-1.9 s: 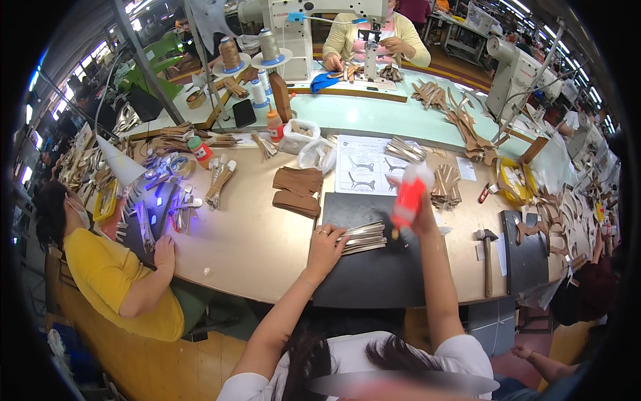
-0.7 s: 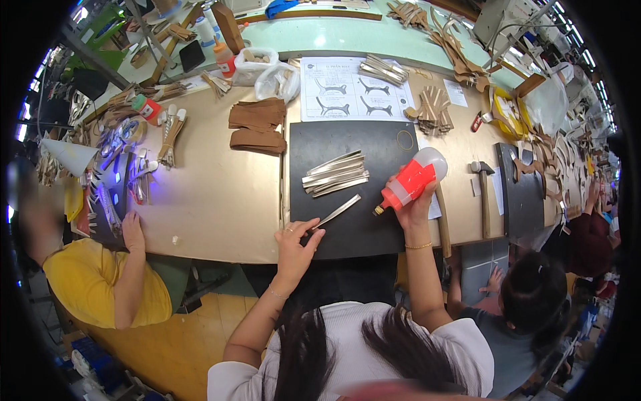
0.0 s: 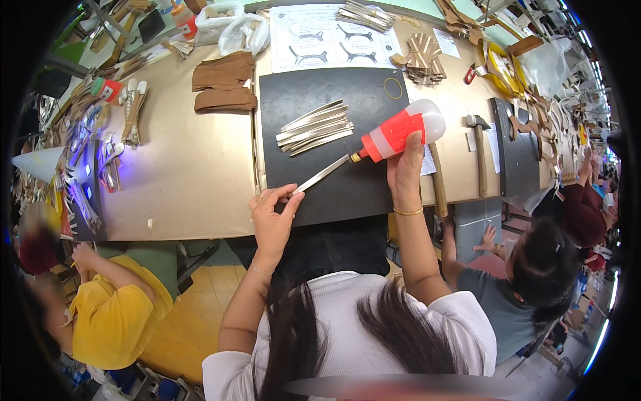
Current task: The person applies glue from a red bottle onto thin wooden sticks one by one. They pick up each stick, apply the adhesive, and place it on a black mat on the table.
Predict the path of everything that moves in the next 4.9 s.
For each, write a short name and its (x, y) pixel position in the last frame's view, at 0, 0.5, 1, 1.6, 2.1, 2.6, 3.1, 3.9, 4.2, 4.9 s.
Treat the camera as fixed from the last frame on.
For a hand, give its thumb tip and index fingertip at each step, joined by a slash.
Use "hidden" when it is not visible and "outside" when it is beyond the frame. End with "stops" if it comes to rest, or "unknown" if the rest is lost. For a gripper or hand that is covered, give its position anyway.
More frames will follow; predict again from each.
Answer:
red glue bottle: (401, 131) (401, 129) (396, 137) (384, 141) (356, 148) (333, 156) (371, 143) (395, 136) (407, 151) (409, 150)
thin pale stick: (322, 174) (322, 175) (323, 176) (320, 178) (313, 185) (297, 197) (315, 180) (320, 159) (313, 52) (303, 54)
left hand: (301, 195)/(296, 189) (301, 196)/(295, 192) (302, 198)/(296, 193) (302, 199)/(296, 193) (306, 201)/(297, 190) (305, 201)/(294, 185) (305, 198)/(298, 192) (301, 180)/(295, 174) (292, 67)/(285, 63) (282, 145)/(276, 141)
right hand: (418, 134)/(404, 115) (424, 122)/(403, 113) (399, 139)/(406, 121) (369, 149)/(389, 127) (346, 157)/(356, 137) (328, 164)/(329, 143) (377, 145)/(376, 127) (424, 135)/(398, 117) (433, 151)/(409, 133) (434, 148)/(409, 134)

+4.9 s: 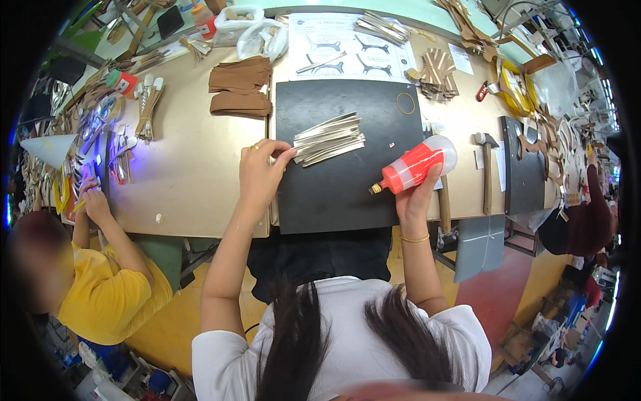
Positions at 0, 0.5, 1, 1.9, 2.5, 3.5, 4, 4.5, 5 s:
red glue bottle: (418, 165) (414, 160) (400, 163) (352, 168) (429, 163) (429, 166) (411, 154) (398, 153) (369, 162)
thin pale stick: hidden (338, 183) (334, 185) (308, 201) (328, 90) (333, 70) stops
thin pale stick: hidden hidden hidden hidden hidden (326, 135) (338, 181) (334, 184) (323, 193)
left hand: (294, 153)/(289, 148) (311, 202)/(307, 196) (313, 203)/(309, 197) (313, 204)/(308, 194) (303, 107)/(299, 100) (302, 150)/(296, 143) (312, 199)/(307, 198) (314, 201)/(307, 199) (320, 205)/(313, 202)
right hand: (442, 165)/(419, 149) (410, 166)/(424, 147) (386, 169)/(408, 148) (347, 178)/(353, 155) (451, 166)/(434, 148) (452, 169)/(433, 152) (406, 160)/(422, 140) (390, 158)/(403, 142) (363, 172)/(368, 153)

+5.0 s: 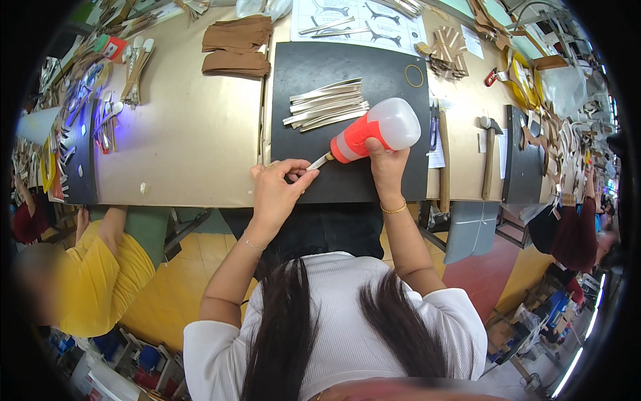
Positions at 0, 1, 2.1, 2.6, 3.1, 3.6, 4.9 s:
red glue bottle: (374, 131) (436, 136) (436, 138) (421, 134) (406, 131) (372, 133) (430, 145)
thin pale stick: (320, 161) (338, 103) (326, 14) stops
thin pale stick: hidden hidden (332, 88) (338, 150) (335, 152) (319, 161) (333, 0)
left hand: (316, 174)/(308, 170) (305, 120)/(300, 110) (297, 108)/(293, 105) (308, 163)/(304, 156) (312, 164)/(306, 157) (311, 169)/(307, 158) (315, 2)/outside
right hand: (367, 141)/(372, 122) (462, 142)/(441, 121) (462, 145)/(440, 123) (417, 140)/(432, 121) (393, 136)/(408, 120) (363, 141)/(368, 125) (456, 153)/(434, 129)

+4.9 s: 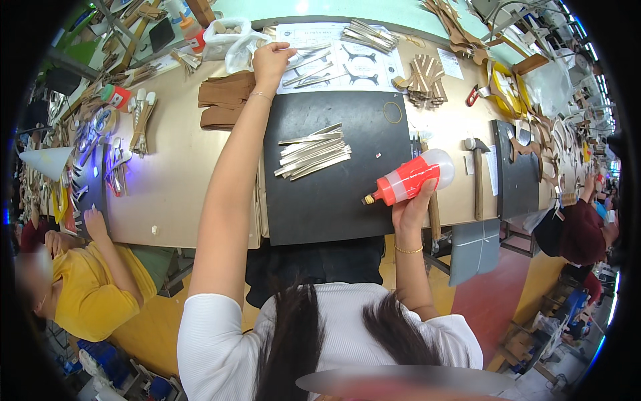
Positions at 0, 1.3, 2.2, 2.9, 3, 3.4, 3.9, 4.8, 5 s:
red glue bottle: (414, 177) (399, 166) (365, 169) (381, 162) (404, 161) (422, 175) (420, 172) (418, 175) (406, 177)
thin pale stick: hidden (322, 191) (315, 199) (320, 177) (328, 139) (315, 37) (308, 40) stops
left hand: (296, 50)/(289, 48) (302, 203)/(301, 200) (306, 211)/(302, 204) (304, 191)/(300, 182) (303, 156)/(299, 147) (298, 40)/(294, 35) (286, 136)/(282, 126) (306, 210)/(302, 209) (306, 213)/(302, 212)
right hand: (437, 181)/(417, 161) (395, 171)/(408, 153) (352, 180)/(362, 162) (397, 172)/(388, 146) (422, 173)/(410, 143) (437, 187)/(428, 157) (440, 183)/(420, 154) (426, 188)/(429, 157) (400, 185)/(419, 163)

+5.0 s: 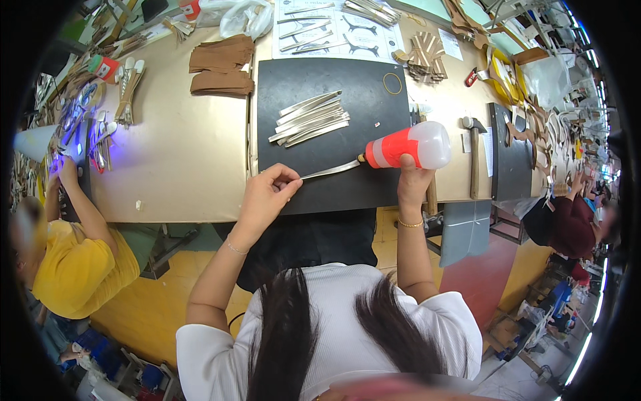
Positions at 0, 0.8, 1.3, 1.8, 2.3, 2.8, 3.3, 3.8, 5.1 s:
red glue bottle: (407, 147) (388, 154) (352, 155) (420, 136) (429, 146) (416, 145) (427, 148) (396, 142) (352, 139)
thin pale stick: (330, 170) (322, 178) (304, 186) (323, 94) (312, 33) stops
thin pale stick: hidden hidden hidden hidden hidden (311, 100) (326, 153) (324, 162) (299, 177)
left hand: (300, 182)/(296, 182) (302, 188)/(298, 178) (304, 191)/(296, 174) (292, 108)/(280, 91) (288, 39)/(279, 28) (288, 114)/(282, 108) (297, 157)/(297, 156) (293, 173)/(295, 171) (299, 185)/(294, 173)
right hand: (401, 154)/(419, 135) (377, 162)/(397, 140) (348, 167)/(358, 141) (447, 146)/(422, 118) (450, 153)/(427, 131) (442, 153)/(415, 128) (441, 159)/(433, 134) (385, 147)/(402, 129) (361, 146)/(356, 123)

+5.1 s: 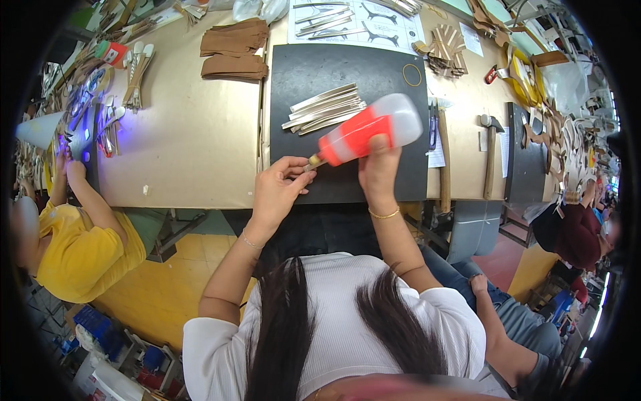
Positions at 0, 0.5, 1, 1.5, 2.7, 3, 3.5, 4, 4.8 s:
red glue bottle: (369, 130) (454, 137) (457, 139) (441, 134) (438, 137) (416, 128) (403, 116) (378, 124) (384, 128)
thin pale stick: (311, 166) (341, 46) (343, 39) stops
thin pale stick: hidden hidden hidden (327, 113) (338, 146) (337, 151) (335, 151) (323, 159) (319, 163)
left hand: (312, 174)/(307, 162) (317, 58)/(309, 54) (304, 61)/(295, 53) (301, 117)/(296, 112) (315, 166)/(312, 163) (313, 170)/(308, 169) (311, 170)/(308, 167) (310, 175)/(306, 166) (308, 176)/(293, 139)
right hand: (378, 138)/(373, 114) (479, 148)/(459, 123) (482, 152)/(462, 124) (467, 146)/(444, 116) (458, 148)/(444, 121) (412, 134)/(424, 118) (391, 120)/(401, 109) (365, 132)/(371, 119) (407, 127)/(385, 112)

